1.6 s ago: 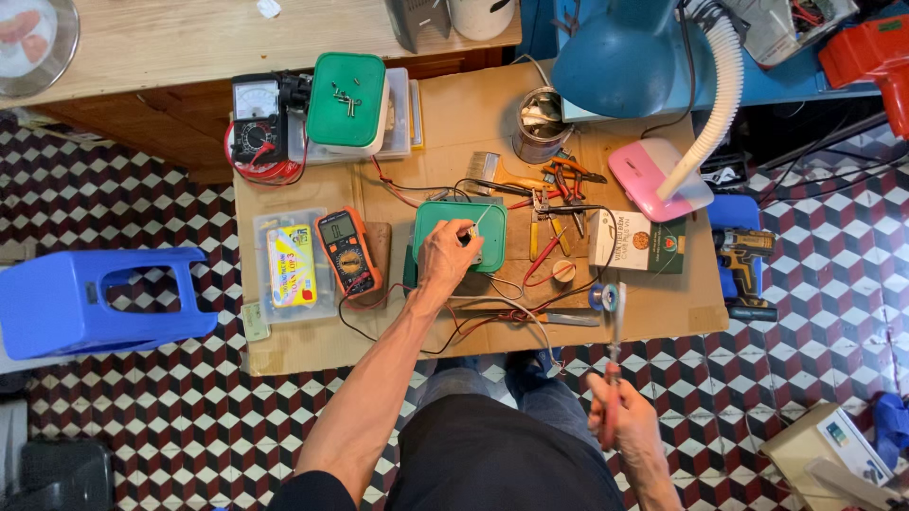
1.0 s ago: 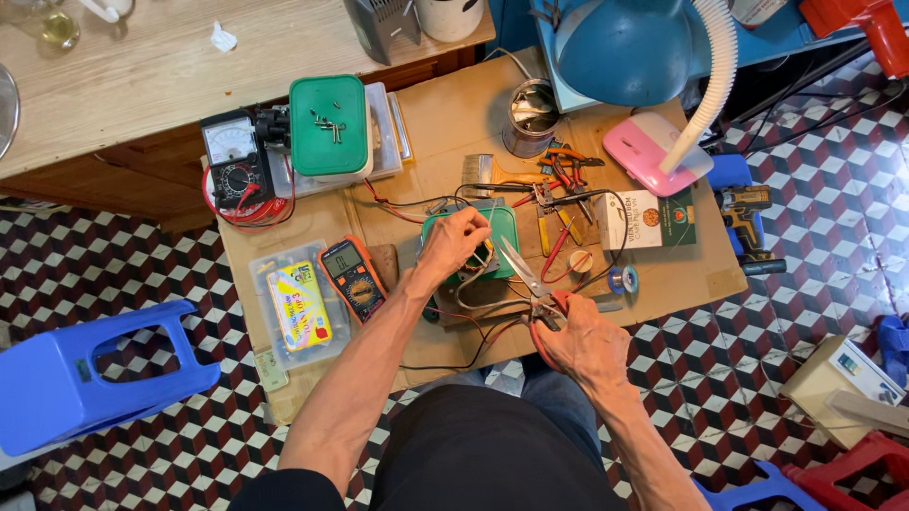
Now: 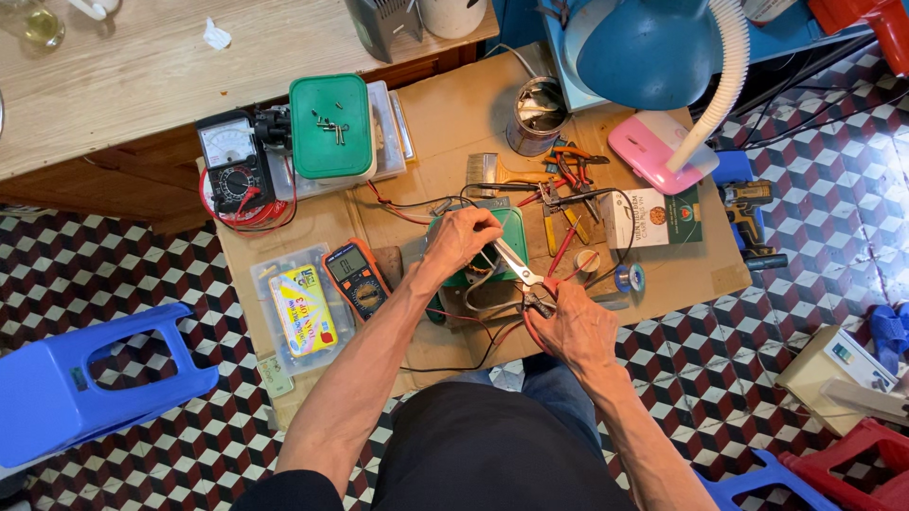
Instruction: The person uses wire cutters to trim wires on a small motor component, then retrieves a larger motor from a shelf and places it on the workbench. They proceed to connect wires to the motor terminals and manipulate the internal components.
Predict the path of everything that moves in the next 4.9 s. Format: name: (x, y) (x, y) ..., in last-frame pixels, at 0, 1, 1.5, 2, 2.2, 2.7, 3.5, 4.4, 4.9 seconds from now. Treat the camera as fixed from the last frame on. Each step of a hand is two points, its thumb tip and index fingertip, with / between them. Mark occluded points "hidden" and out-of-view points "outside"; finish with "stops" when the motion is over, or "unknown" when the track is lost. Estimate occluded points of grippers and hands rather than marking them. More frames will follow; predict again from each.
red-handled scissors: (534, 288) (565, 282) (540, 343) (528, 338) (526, 331) (519, 328) stops
left hand: (499, 233)/(494, 228) (511, 200)/(501, 184) (491, 267)/(492, 261) (490, 263)/(488, 262) stops
right hand: (527, 308)/(549, 284) (547, 306)/(573, 308) (540, 338)/(529, 372) (538, 330)/(515, 368) (537, 321)/(510, 361) (536, 316)/(500, 353) (530, 317)/(500, 354) (532, 316)/(494, 352) (531, 315)/(493, 351)

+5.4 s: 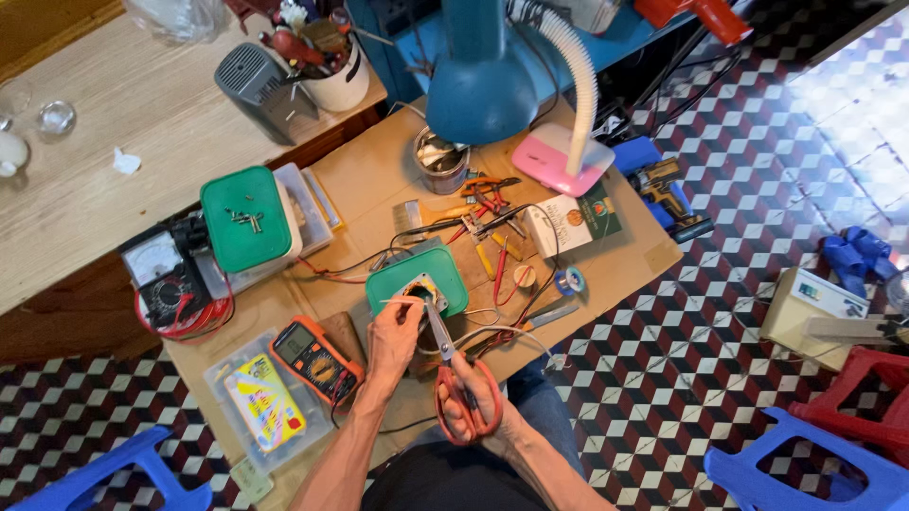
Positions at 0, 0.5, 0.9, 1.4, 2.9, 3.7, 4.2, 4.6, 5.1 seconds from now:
red-handled scissors: (452, 366) (603, 336) (600, 257) (586, 230) (602, 256) stops
motor stator with white cable: (420, 298) (406, 306) (406, 306) (406, 306) (406, 306) (406, 306) (413, 312) (406, 316) (410, 319)
left hand: (415, 301)/(414, 299) (479, 248)/(482, 268) (474, 280)/(458, 263) (516, 260)/(515, 262) (522, 302)/(532, 314) (451, 345)/(392, 322) (407, 362)/(383, 293) (409, 357)/(393, 292) (420, 343)/(391, 295)
right hand: (460, 356)/(445, 393) (583, 335)/(583, 354) (582, 261)/(597, 274) (575, 243)/(579, 255) (575, 290)/(562, 281) (546, 323)/(543, 321) (461, 313)/(460, 323) (456, 327)/(456, 331) (438, 325)/(440, 310)

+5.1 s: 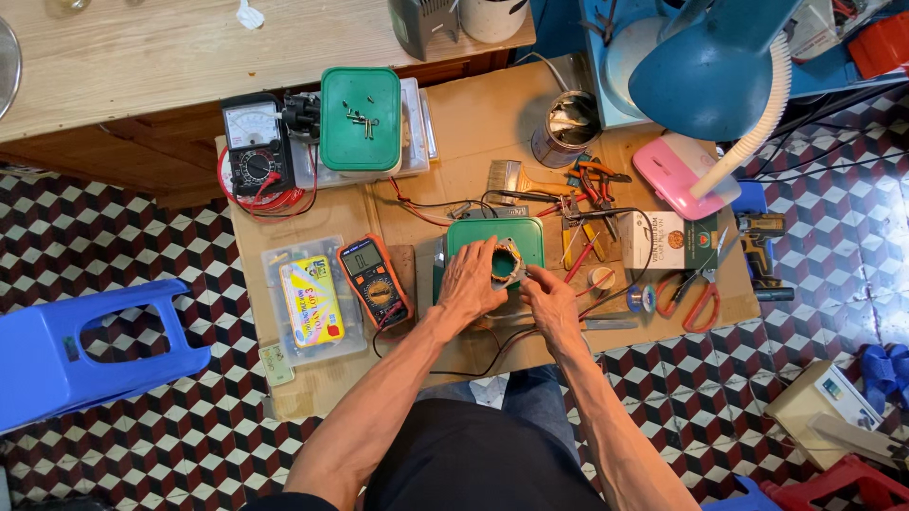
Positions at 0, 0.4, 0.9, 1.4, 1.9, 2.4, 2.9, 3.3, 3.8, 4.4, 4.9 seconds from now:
motor stator with white cable: (503, 264) (509, 265) (512, 258) (513, 255) (515, 253) (514, 269) (516, 266) (525, 266) (463, 254) stops
left hand: (502, 292)/(490, 235) (515, 285)/(484, 238) (512, 253)/(511, 238) (517, 243)/(513, 234) (519, 243)/(512, 232) (516, 257)/(511, 250) (516, 247)/(514, 245) (568, 259)/(570, 247) (784, 359)/(755, 370) (781, 254)/(773, 262) (813, 200)/(795, 190)
right hand: (527, 281)/(528, 267) (528, 270)/(532, 255) (522, 272)/(531, 269) (533, 261)/(535, 263) (537, 259)/(540, 260) (534, 270)/(534, 271) (536, 265)/(535, 264) (616, 309)/(615, 297) (825, 384)/(798, 378) (847, 270)/(824, 269) (810, 167)/(800, 179)

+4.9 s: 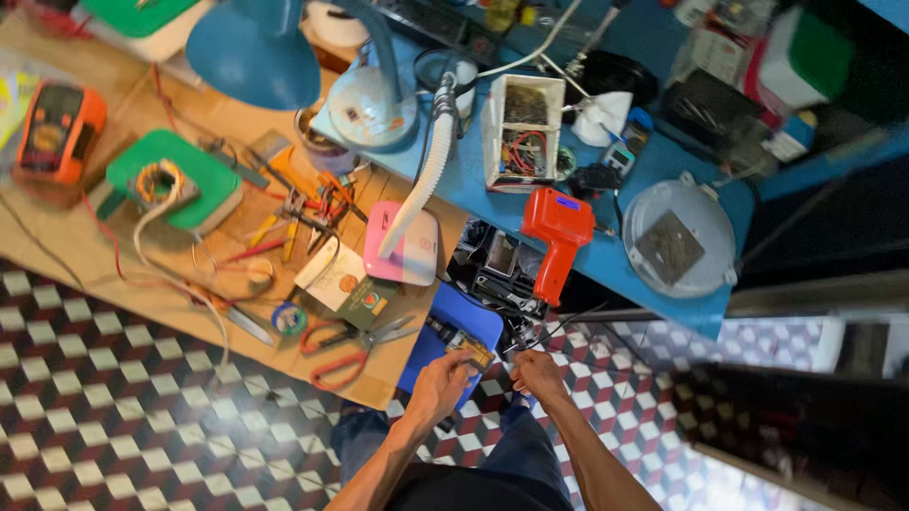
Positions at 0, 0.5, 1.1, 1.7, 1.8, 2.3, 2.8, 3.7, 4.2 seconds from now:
open cardboard parts box: hidden (463, 256) (463, 256) (416, 266) (417, 269) (470, 339) outside hidden hidden
large clear plastic bag of parts: hidden (458, 250) (458, 250) (413, 266) (415, 269) (475, 341) hidden hidden hidden
left hand: (465, 365)/(468, 352) (502, 319)/(478, 306) (471, 291)/(456, 277) (471, 274)/(465, 267) (467, 280)/(461, 271) (480, 327)/(477, 318) (437, 473)/(413, 451) outside outside
right hand: (519, 357)/(512, 364) (511, 298)/(509, 303) (439, 254)/(439, 257) (435, 249)/(436, 252) (438, 246)/(439, 249) (500, 269)/(496, 275) (519, 342)/(515, 339) (59, 466)/(65, 465) outside

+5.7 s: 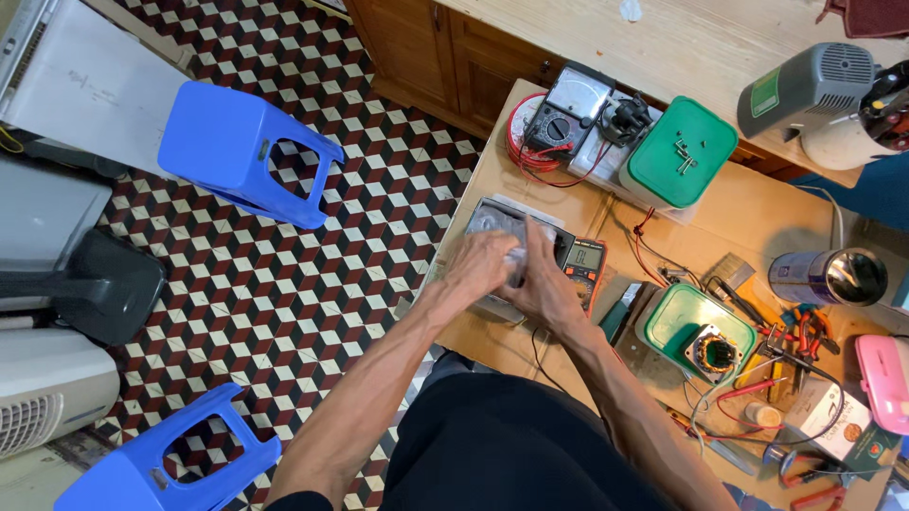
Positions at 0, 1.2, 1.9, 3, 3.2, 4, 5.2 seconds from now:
open cardboard parts box: (511, 253) (494, 262) stops
large clear plastic bag of parts: (497, 241) (506, 237) (507, 211) (441, 180) (454, 182) (485, 237) (567, 147)
left hand: (509, 264)/(512, 248) (503, 250)/(490, 230) (496, 224)/(492, 208) (422, 193)/(415, 166) (424, 196)/(430, 173) (453, 206)/(476, 194) (554, 142)/(555, 141)
right hand: (500, 285)/(535, 219) (544, 273)/(553, 237) (551, 288)/(554, 271) (532, 300)/(533, 282) (554, 245)/(525, 242) (570, 248)/(547, 213) (531, 309)/(526, 298)

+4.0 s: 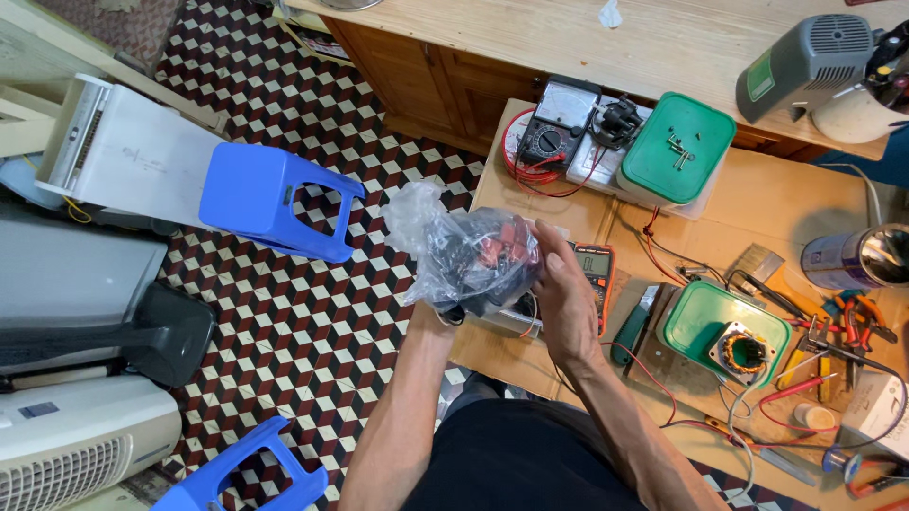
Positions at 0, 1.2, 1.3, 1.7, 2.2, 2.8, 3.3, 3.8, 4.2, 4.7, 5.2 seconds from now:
large clear plastic bag of parts: (469, 255) (558, 158) (562, 178) (540, 186) stops
bunch of black wired capacitors: hidden (513, 285) (513, 285) (513, 285) (509, 284) (535, 308) (549, 319) (537, 326) (537, 312) (521, 256) (540, 269)
small clear plastic bag of parts: (487, 275) (487, 275) (487, 275) (487, 275) (470, 265) (450, 239) (462, 237) (460, 217) (439, 171) stops
left hand: (443, 229)/(468, 214) (546, 155)/(549, 153) (561, 177)/(565, 181) (466, 239)/(478, 237) (482, 280)/(501, 252) (510, 275)/(517, 256) (463, 280)/(479, 280) (479, 304)/(489, 296) (462, 304)/(470, 296) (497, 274)/(503, 264) (502, 275)/(488, 256)
right hand: (551, 259)/(532, 226) (536, 323)/(531, 312) (531, 325)/(530, 314) (503, 304)/(522, 275) (522, 305)/(528, 306) (545, 327)/(541, 325) (552, 343)/(548, 337) (541, 346)/(537, 341) (542, 331)/(538, 326) (534, 271)/(531, 264) (559, 272)/(556, 265)

